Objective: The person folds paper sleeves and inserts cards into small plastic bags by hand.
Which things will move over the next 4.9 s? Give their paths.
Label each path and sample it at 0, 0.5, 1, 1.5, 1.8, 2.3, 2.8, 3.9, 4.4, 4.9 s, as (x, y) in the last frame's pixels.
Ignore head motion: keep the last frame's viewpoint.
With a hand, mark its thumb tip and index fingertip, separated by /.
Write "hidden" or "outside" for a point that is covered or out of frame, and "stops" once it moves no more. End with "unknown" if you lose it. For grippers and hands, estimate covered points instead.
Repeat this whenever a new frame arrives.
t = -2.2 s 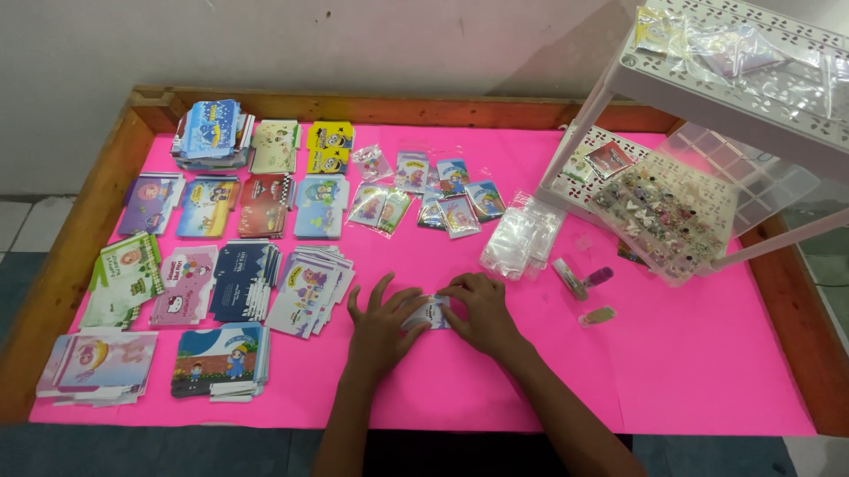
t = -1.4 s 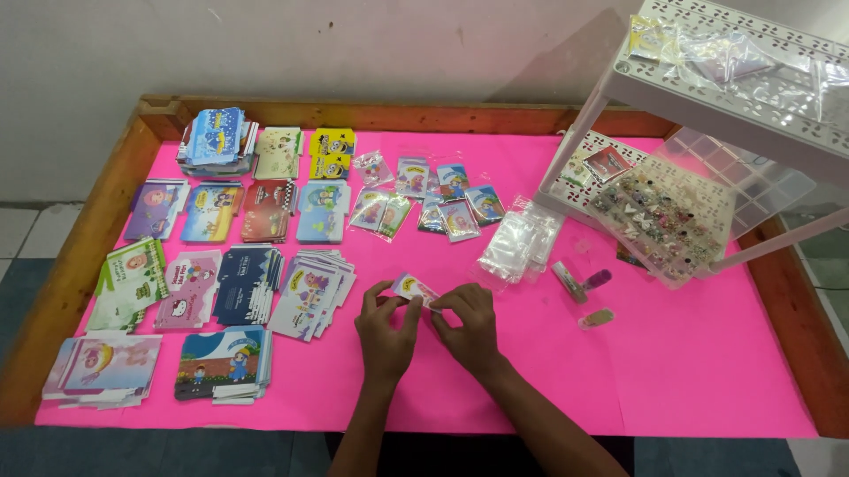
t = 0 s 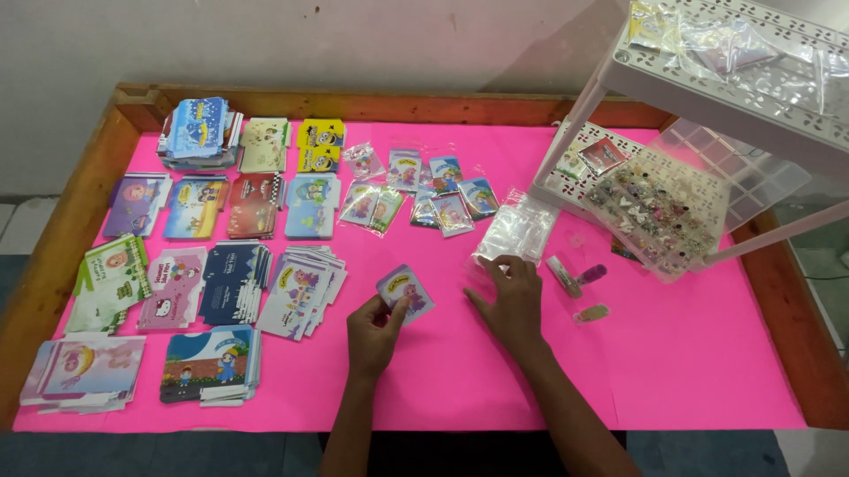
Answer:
lavender cartoon paper sleeve: (405, 293) (402, 294) (399, 311) (403, 303) (421, 302) (414, 318) (429, 312) (420, 279) (418, 286) (410, 296)
small clear plastic bag: (499, 246) (501, 246) (427, 273) (423, 286) (407, 292) (404, 293) (404, 321) (414, 329) stops
left hand: (409, 299)/(408, 312) (405, 297)/(406, 309) (408, 310)/(413, 312) (410, 310)/(413, 306) (403, 309)/(411, 297) (390, 306)/(372, 272) (399, 302)/(401, 297) (412, 308)/(412, 304) stops
right hand: (466, 289)/(482, 261) (501, 254)/(506, 246) (442, 300)/(430, 287) (431, 314)/(422, 299) (433, 301)/(435, 303) (427, 320)/(428, 318) (436, 314)/(440, 316) (428, 285)/(431, 293) (428, 291)/(432, 294) (423, 276)/(419, 259)

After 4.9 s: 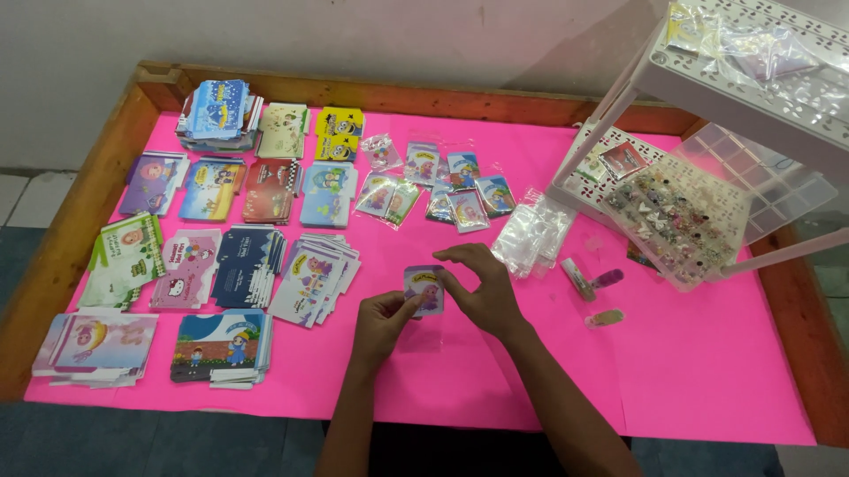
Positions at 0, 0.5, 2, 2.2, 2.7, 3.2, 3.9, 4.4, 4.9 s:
lavender cartoon paper sleeve: (423, 290) (422, 315) (450, 196) stops
small clear plastic bag: (423, 322) (422, 319) (450, 196) stops
lavender cartoon paper sleeve: (305, 284) (305, 284) (305, 284) (305, 284) (305, 284) (312, 272) (358, 245) (437, 292) (447, 283)
left hand: (426, 297)/(429, 302) (418, 296)/(424, 299) (412, 295)/(421, 289) (415, 296)/(425, 291) (419, 301)/(425, 295) (340, 279)/(322, 266) (371, 275)/(366, 271) (451, 308)/(453, 299) (454, 328)/(391, 274)
right hand: (438, 270)/(435, 254) (431, 284)/(425, 287) (461, 196)/(465, 192) (464, 190)/(475, 173) (440, 281)/(437, 271) (442, 313)/(436, 310) (449, 312)/(446, 291) (453, 302)/(454, 287) (470, 294)/(464, 287)

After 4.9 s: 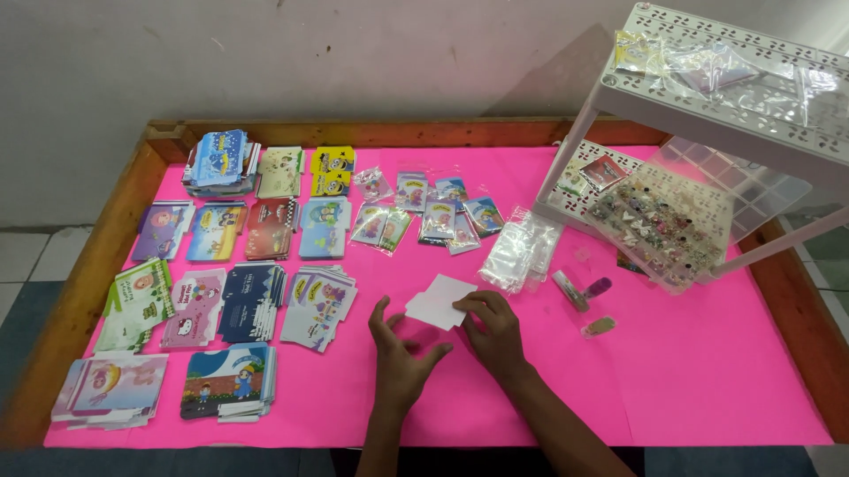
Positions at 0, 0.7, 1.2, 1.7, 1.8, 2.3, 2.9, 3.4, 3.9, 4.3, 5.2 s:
lavender cartoon paper sleeve: (440, 302) (422, 296) (422, 296) (423, 298) (423, 298) (422, 298) (424, 300) (423, 300) (422, 302) (424, 304) (439, 304)
left hand: (452, 346)/(387, 298) (432, 334)/(425, 326) (427, 330)/(425, 330) (427, 330)/(426, 324) (426, 328)/(424, 323) (424, 326)/(424, 323) (425, 327)/(423, 323) (435, 330)/(422, 321) (417, 335)/(419, 321) (430, 340)/(428, 323) (428, 341)/(427, 331)
right hand: (466, 312)/(459, 305) (441, 328)/(442, 324) (441, 332)/(442, 330) (440, 328)/(440, 322) (440, 329)/(440, 322) (440, 331)/(440, 321) (446, 324)/(442, 318) (442, 328)/(442, 317) (443, 328)/(443, 319) (453, 326)/(440, 318) (440, 333)/(437, 330)

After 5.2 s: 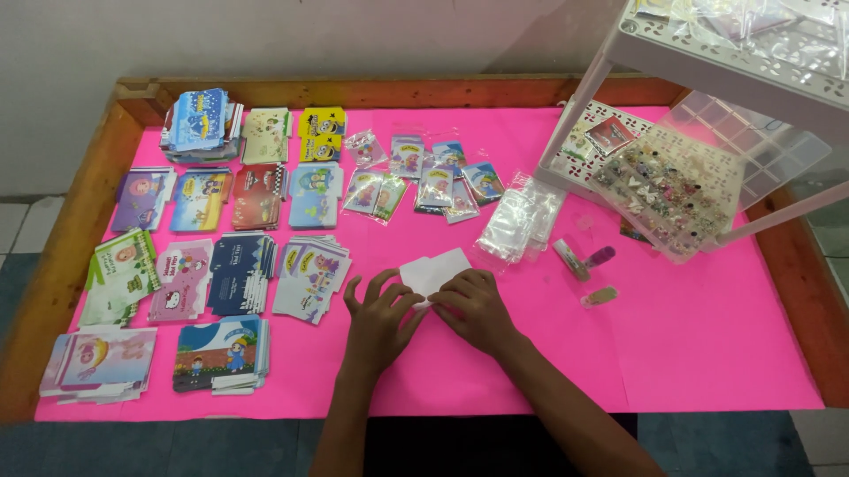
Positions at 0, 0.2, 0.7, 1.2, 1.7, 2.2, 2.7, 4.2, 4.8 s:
left hand: (423, 312)/(421, 302) (420, 306)/(416, 304) (420, 305)/(416, 302) (421, 297)/(415, 300) (419, 296)/(414, 298) (414, 294)/(413, 289) (434, 294)/(413, 287) (416, 296)/(407, 281) (414, 299)/(407, 281)
right hand: (435, 304)/(432, 301) (436, 302)/(436, 297) (438, 300)/(438, 298) (437, 299)/(437, 297) (435, 295)/(436, 287) (442, 294)/(439, 288) stops

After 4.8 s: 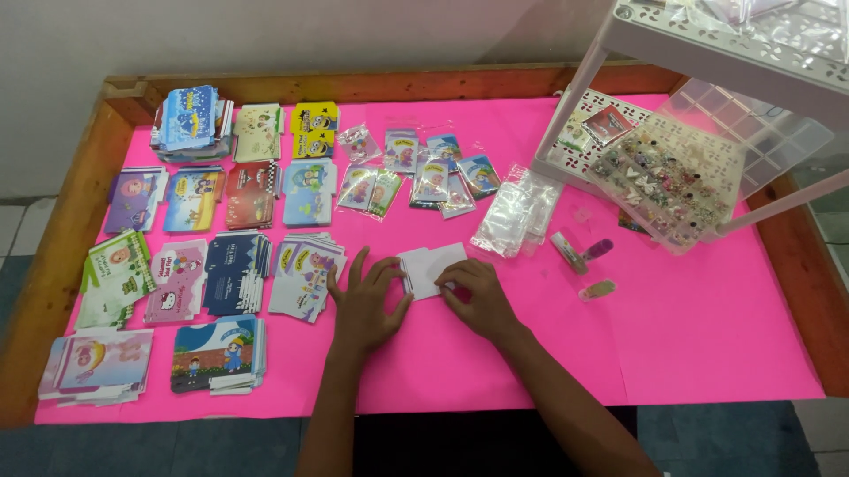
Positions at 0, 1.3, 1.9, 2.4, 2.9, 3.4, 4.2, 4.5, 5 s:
left hand: (409, 296)/(402, 278) (410, 300)/(410, 294) (411, 302)/(412, 295) (408, 301)/(414, 289) (409, 301)/(414, 292) (410, 301)/(413, 295) (412, 287)/(420, 274) (423, 285)/(431, 270) (433, 286)/(432, 270)
right hand: (443, 288)/(438, 285) (442, 289)/(440, 285) (434, 306)/(436, 291) (436, 306)/(438, 294) (438, 302)/(441, 297) (436, 301)/(442, 296) (435, 301)/(440, 296) (437, 301)/(439, 295) (445, 273)/(447, 266)

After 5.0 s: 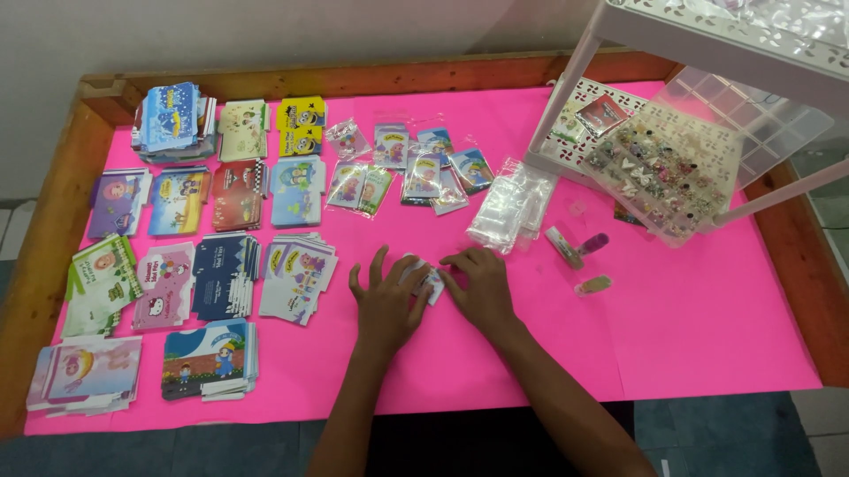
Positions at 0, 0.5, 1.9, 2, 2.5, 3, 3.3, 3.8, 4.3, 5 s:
left hand: (428, 287)/(427, 270) (430, 289)/(431, 267) (407, 287)/(413, 263) (406, 285)/(412, 263) (420, 300)/(421, 266) (425, 292)/(419, 271) (416, 273)/(413, 276) (432, 307)/(411, 271) (415, 278)/(413, 267) (406, 279)/(402, 270)
right hand: (440, 273)/(442, 265) (441, 271)/(443, 263) (443, 290)/(441, 279) (442, 291)/(442, 279) (443, 288)/(440, 277) (434, 299)/(442, 258) (437, 288)/(443, 254) (447, 290)/(442, 270) (448, 274)/(443, 260) (602, 302)/(652, 300)

